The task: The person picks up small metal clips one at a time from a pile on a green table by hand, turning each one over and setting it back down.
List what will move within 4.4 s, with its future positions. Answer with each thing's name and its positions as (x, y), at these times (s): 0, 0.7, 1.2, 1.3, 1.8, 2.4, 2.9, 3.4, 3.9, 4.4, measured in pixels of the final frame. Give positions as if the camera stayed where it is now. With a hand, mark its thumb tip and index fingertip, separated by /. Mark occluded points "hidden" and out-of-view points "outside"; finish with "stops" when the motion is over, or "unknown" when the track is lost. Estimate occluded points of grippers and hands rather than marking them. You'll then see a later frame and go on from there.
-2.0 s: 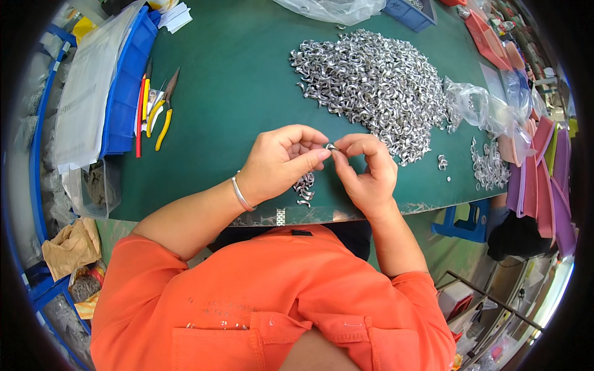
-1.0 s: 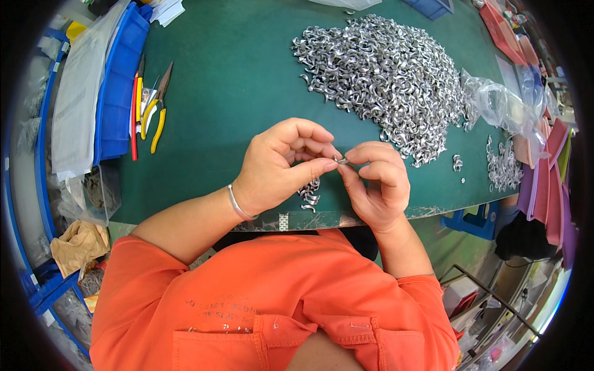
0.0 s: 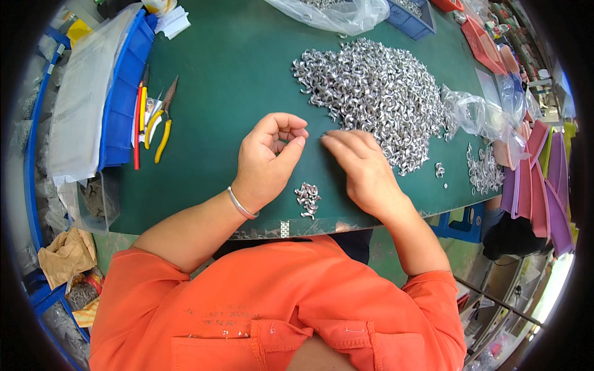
small curved metal clip: hidden (356, 174) (336, 177) (339, 178) (334, 172) (322, 183) hidden hidden hidden hidden
small curved metal clip: hidden hidden hidden hidden hidden hidden (361, 155) (333, 180) (335, 179) hidden
left hand: (301, 139)/(302, 125) (316, 163)/(320, 153) (326, 180)/(331, 174) (326, 178)/(331, 173) (325, 175)/(324, 169) (312, 165)/(319, 160) (313, 169)/(322, 160) (324, 179)/(329, 172) (321, 178)/(326, 171) (313, 175)/(319, 173)
right hand: (349, 161)/(333, 137) (358, 179)/(366, 173) (334, 182)/(353, 178) (339, 182)/(355, 177) (333, 178)/(353, 173) (325, 194)/(335, 195) (363, 161)/(371, 165) (334, 183)/(349, 189) (336, 183)/(349, 192) (364, 153)/(370, 156)

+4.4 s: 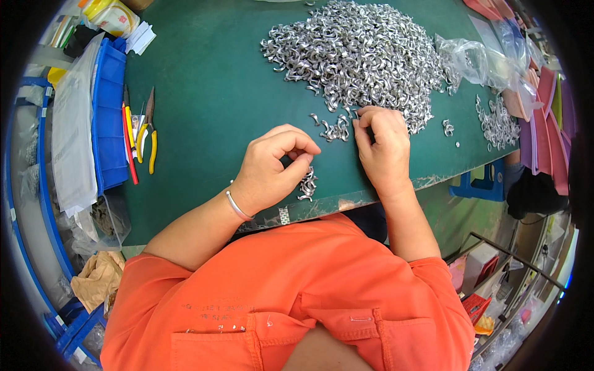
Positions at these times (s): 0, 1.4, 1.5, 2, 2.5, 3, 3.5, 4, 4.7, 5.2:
small curved metal clip: (355, 115) (332, 167) (327, 172) (302, 166) hidden hidden hidden hidden hidden hidden
small curved metal clip: hidden hidden hidden (363, 119) (327, 155) (330, 154) (304, 171) hidden hidden hidden
small curved metal clip: hidden hidden hidden hidden hidden hidden hidden (348, 128) (339, 151) (311, 166)
left hand: (306, 155)/(312, 152) (323, 165)/(325, 157) (325, 175)/(325, 167) (296, 170)/(297, 165) (315, 143)/(318, 146) (317, 161)/(319, 153) (296, 174)/(299, 168) (310, 162)/(311, 157) (329, 158)/(334, 144) (295, 169)/(299, 169)
right hand: (360, 122)/(365, 124) (344, 168)/(358, 165) (342, 169)/(355, 169) (364, 127)/(371, 128) (341, 156)/(352, 155) (351, 150)/(353, 147) (353, 129)/(356, 128) (355, 129)/(363, 126) (344, 153)/(364, 164) (359, 120)/(369, 123)

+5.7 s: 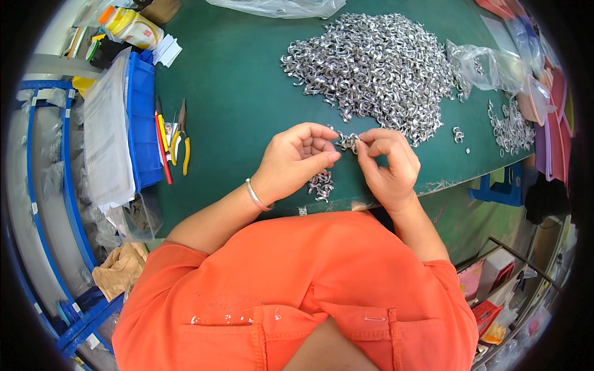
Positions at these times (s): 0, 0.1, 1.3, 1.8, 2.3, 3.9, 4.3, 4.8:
small curved metal clip: hidden hidden hidden (355, 137) (345, 152) (336, 155) (343, 161) hidden
left hand: (333, 154)/(334, 139) (338, 151)/(339, 137) (326, 153)/(330, 148) (331, 156)/(335, 150) (335, 154)/(338, 149) (322, 158)/(324, 156) (333, 166)/(335, 161) (331, 154)/(330, 150)
right hand: (358, 142)/(372, 151) (356, 146)/(371, 155) (368, 152)/(372, 152) (362, 140)/(368, 140) (350, 156)/(364, 156) (362, 157)/(375, 154) (348, 164)/(348, 166) (494, 76)/(495, 75)

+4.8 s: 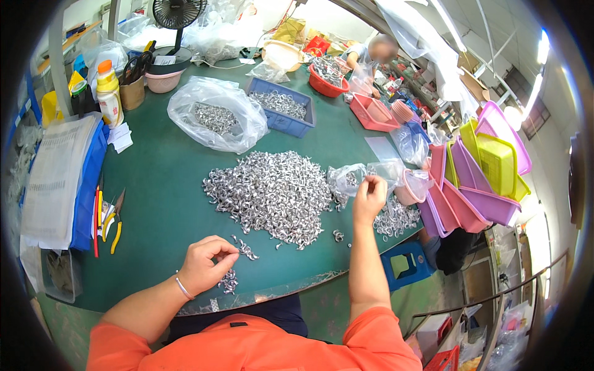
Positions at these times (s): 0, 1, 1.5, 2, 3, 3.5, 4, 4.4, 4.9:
handful of metal clips: (228, 281) hidden hidden (170, 225) (208, 245) (213, 117) hidden hidden hidden
left hand: (235, 255)/(235, 253) (244, 288)/(231, 287) (242, 283)/(225, 282) (168, 189)/(163, 208) (206, 222)/(214, 228) (202, 108)/(215, 115) (229, 151)/(229, 155) (244, 164)/(240, 165) (241, 162)/(237, 163)
right hand: (365, 182)/(365, 180) (247, 214)/(246, 213) (247, 216)/(244, 215) (216, 258)/(214, 251) (215, 250)/(210, 244) (227, 246)/(225, 239) (222, 246)/(221, 238) (197, 264)/(189, 254) (168, 293)/(164, 285)

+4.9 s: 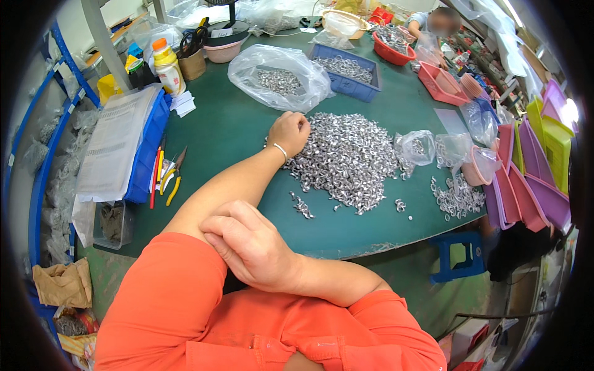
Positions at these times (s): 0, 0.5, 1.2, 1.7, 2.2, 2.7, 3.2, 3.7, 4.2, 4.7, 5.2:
right hand: (209, 236)/(205, 225) (213, 265)/(209, 257) (191, 312)/(186, 298) (207, 267)/(204, 248) (203, 250)/(206, 233) (205, 269)/(208, 250) (208, 280)/(207, 269) (219, 278)/(221, 272) (208, 299)/(203, 266) (218, 281)/(215, 272) (219, 279)/(215, 274)

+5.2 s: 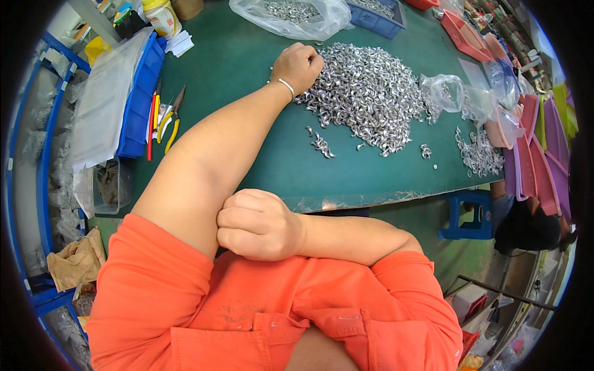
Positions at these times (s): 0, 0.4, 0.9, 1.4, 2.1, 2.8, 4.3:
large pile of metal clips: (364, 94) (364, 94) (364, 94) (364, 94) (364, 94) (345, 93) (351, 97)
right hand: (225, 237)/(220, 232) (217, 228)/(212, 223) (216, 224)/(205, 213) (210, 218)/(199, 207) (217, 233)/(211, 219) (348, 163)/(354, 148) (331, 142)/(326, 123)

